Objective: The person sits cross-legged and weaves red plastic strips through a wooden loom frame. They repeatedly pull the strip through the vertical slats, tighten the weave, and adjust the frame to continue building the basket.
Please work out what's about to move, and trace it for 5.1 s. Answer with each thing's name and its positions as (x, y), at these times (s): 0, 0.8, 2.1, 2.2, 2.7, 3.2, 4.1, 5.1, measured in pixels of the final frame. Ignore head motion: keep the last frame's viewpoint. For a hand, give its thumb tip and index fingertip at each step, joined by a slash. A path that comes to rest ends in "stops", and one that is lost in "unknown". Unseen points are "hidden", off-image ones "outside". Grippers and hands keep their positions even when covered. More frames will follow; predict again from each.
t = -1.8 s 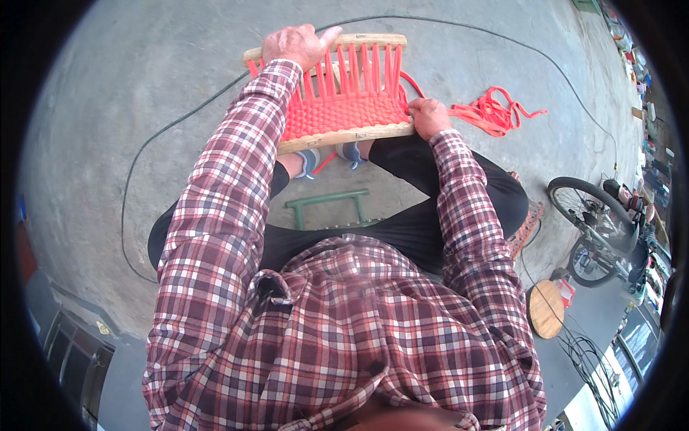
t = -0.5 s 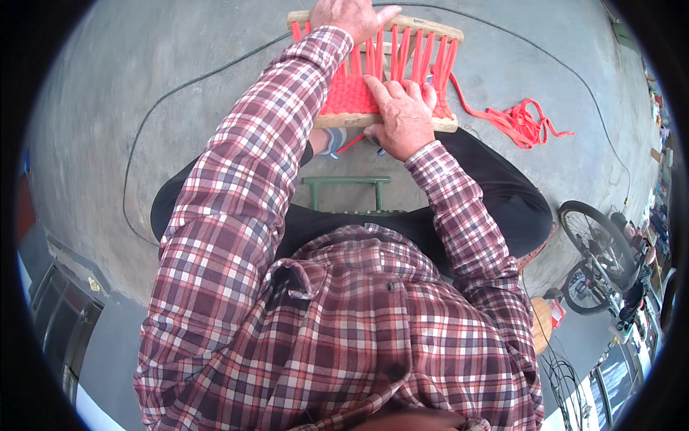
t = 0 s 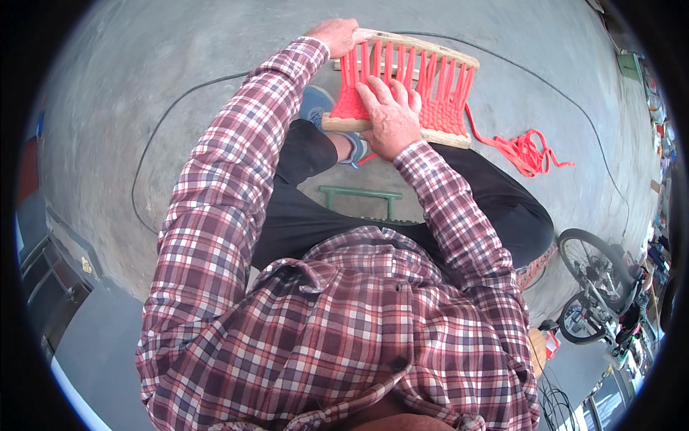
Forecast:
wooden frame with red weave: (403, 86) (415, 85) (410, 98) (412, 100) (413, 98) (412, 95) (408, 97) (392, 94)
left hand: (371, 37)/(354, 32) (359, 64)/(351, 70) (393, 60)/(373, 70) (394, 72)/(376, 85) (394, 80)/(385, 84) (389, 48)/(369, 61) (383, 42)/(365, 52) (355, 38)/(339, 38)
right hand: (371, 134)/(365, 86) (365, 124)/(362, 74) (352, 121)/(358, 103) (353, 123)/(359, 108) (368, 117)/(374, 93) (362, 116)/(363, 97) (365, 118)/(371, 110) (404, 118)/(406, 102)

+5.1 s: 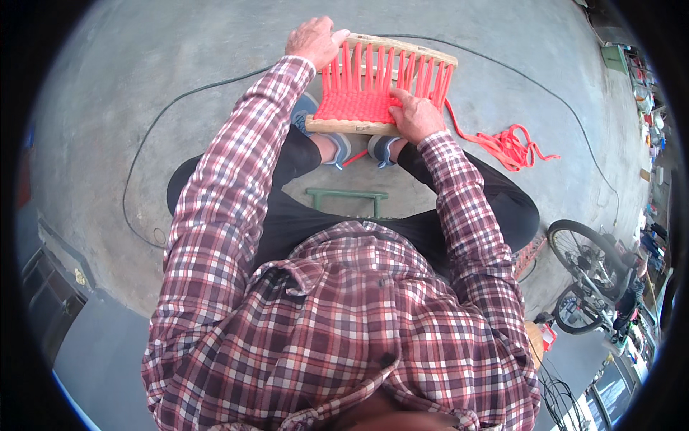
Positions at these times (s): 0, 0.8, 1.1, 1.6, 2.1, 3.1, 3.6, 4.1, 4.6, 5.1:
wooden frame with red weave: (382, 85) (387, 106) (384, 121) (388, 117) (383, 135) (410, 114) stops
long red weaving strip: (509, 147) (509, 147) (509, 147) (509, 147) (515, 180) (473, 141) (521, 122) (512, 70) (578, 164) (525, 146)
left hand: (346, 30)/(329, 30) (355, 99)/(343, 96) (341, 113)/(336, 118) (345, 128)/(340, 129) (339, 140)/(334, 142) (454, 157)/(454, 135) (408, 125)/(403, 109) (365, 14)/(369, 19) (603, 141)/(599, 150) (533, 134)/(535, 118)
right hand: (397, 108)/(398, 92) (437, 119)/(430, 121) (433, 136)/(432, 137) (433, 138)/(432, 138) (441, 158)/(442, 163) (474, 156)/(473, 154) (552, 137)/(548, 145) (556, 145)/(554, 146) (605, 161)/(600, 161) (540, 108)/(535, 107)

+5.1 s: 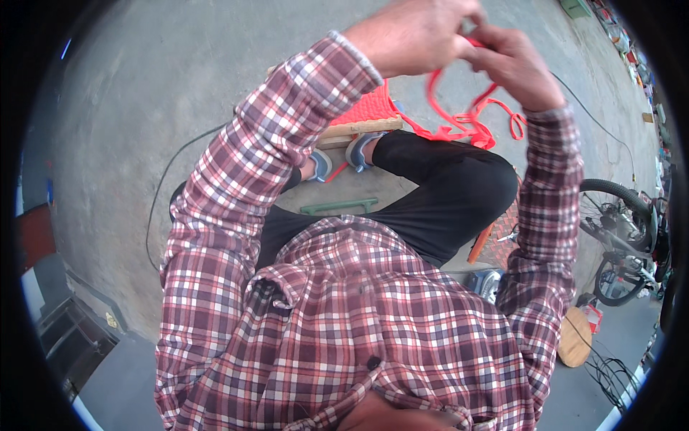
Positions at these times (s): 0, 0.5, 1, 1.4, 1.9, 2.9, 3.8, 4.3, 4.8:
long red weaving strip: (454, 108) (441, 40) (469, 81) (456, 90) (420, 114) (426, 112) (424, 107) stops
left hand: (465, 90)/(468, 68) (422, 35)/(423, 28) (470, 72)/(466, 52) (438, 66)/(438, 66) (390, 75)/(392, 75) (395, 70)/(394, 75) (389, 70)/(395, 75) (386, 67)/(384, 70) (383, 66)/(385, 69)
right hand: (476, 51)/(471, 50) (458, 52)/(458, 59) (481, 29)/(468, 38) (450, 25)/(434, 38) (396, 78)/(397, 87) (407, 75)/(406, 76) (404, 73)/(407, 75) (400, 64)/(402, 62) (397, 62)/(395, 69)

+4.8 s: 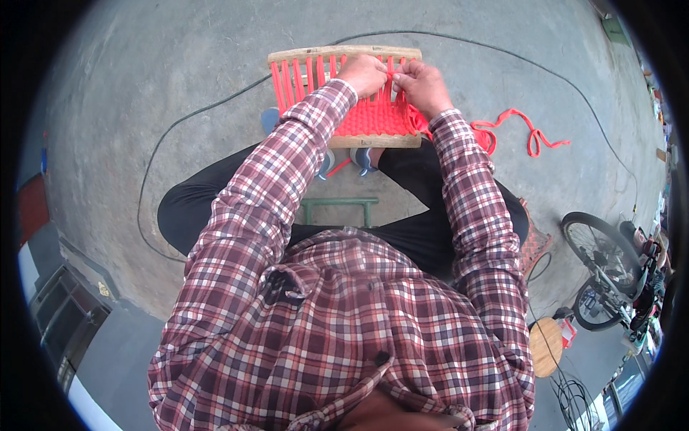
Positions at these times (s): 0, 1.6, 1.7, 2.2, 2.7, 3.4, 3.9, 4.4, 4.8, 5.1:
long red weaving strip: (418, 120) (461, 122) (462, 123) (425, 117) (475, 126) (469, 125) (475, 127) stops
left hand: (383, 78)/(385, 81) (385, 74)/(387, 75) (386, 72)/(389, 72) (383, 62)/(381, 69) (379, 75)/(376, 83) (376, 73)/(373, 74) (367, 68)/(366, 71) (368, 70)/(371, 74) (368, 65)/(367, 67) (362, 68)/(361, 77)
right hand: (398, 75)/(395, 81) (395, 77)/(396, 76) (395, 78)/(395, 76) (391, 63)/(387, 61) (389, 72)/(393, 75) (385, 73)/(388, 69) (388, 65)/(389, 73) (377, 78)/(383, 77) (378, 64)/(378, 59) (379, 69)/(380, 76)

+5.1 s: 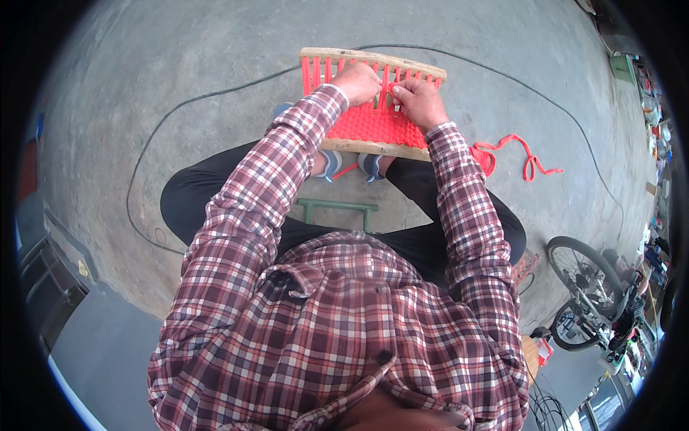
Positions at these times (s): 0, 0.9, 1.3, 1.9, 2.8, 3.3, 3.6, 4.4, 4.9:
left hand: (379, 85)/(376, 93) (376, 79)/(375, 83) (372, 85)/(375, 90) (375, 87)/(377, 88) (368, 91)/(365, 95) (368, 87)/(370, 86) (355, 78)/(359, 78) (358, 89)/(358, 91) (360, 90)/(358, 92)
right hand: (395, 88)/(394, 95) (390, 83)/(392, 80) (388, 85)/(391, 91) (379, 97)/(384, 97) (378, 89)/(384, 91) (374, 96)/(377, 95) (368, 74)/(366, 69) (366, 94)/(371, 95) (370, 93)/(371, 95)

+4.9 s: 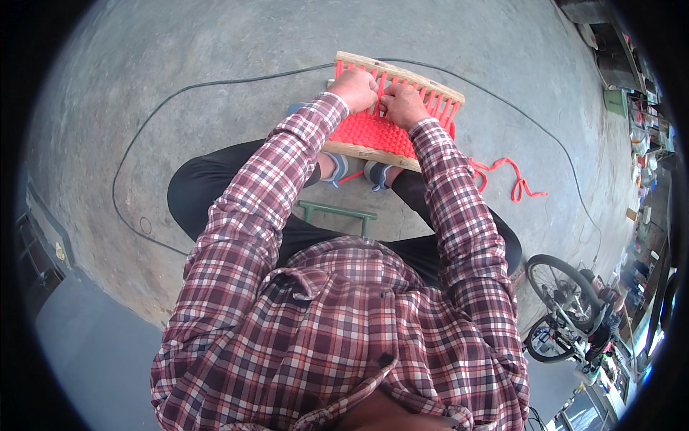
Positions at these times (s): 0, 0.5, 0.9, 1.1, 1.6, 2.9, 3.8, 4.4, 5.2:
left hand: (374, 95)/(371, 97) (366, 82)/(366, 83) (365, 94)/(364, 101) (368, 99)/(364, 105) (372, 106)/(360, 102) (362, 105)/(362, 105) (354, 101)/(351, 103) (354, 102)/(357, 100) (346, 96)/(346, 95)
right hand: (383, 99)/(384, 101) (378, 86)/(379, 91) (375, 95)/(380, 97) (377, 93)/(380, 98) (374, 95)/(378, 103) (371, 104)/(378, 103) (361, 96)/(367, 101) (362, 103)/(367, 102) (357, 91)/(359, 99)

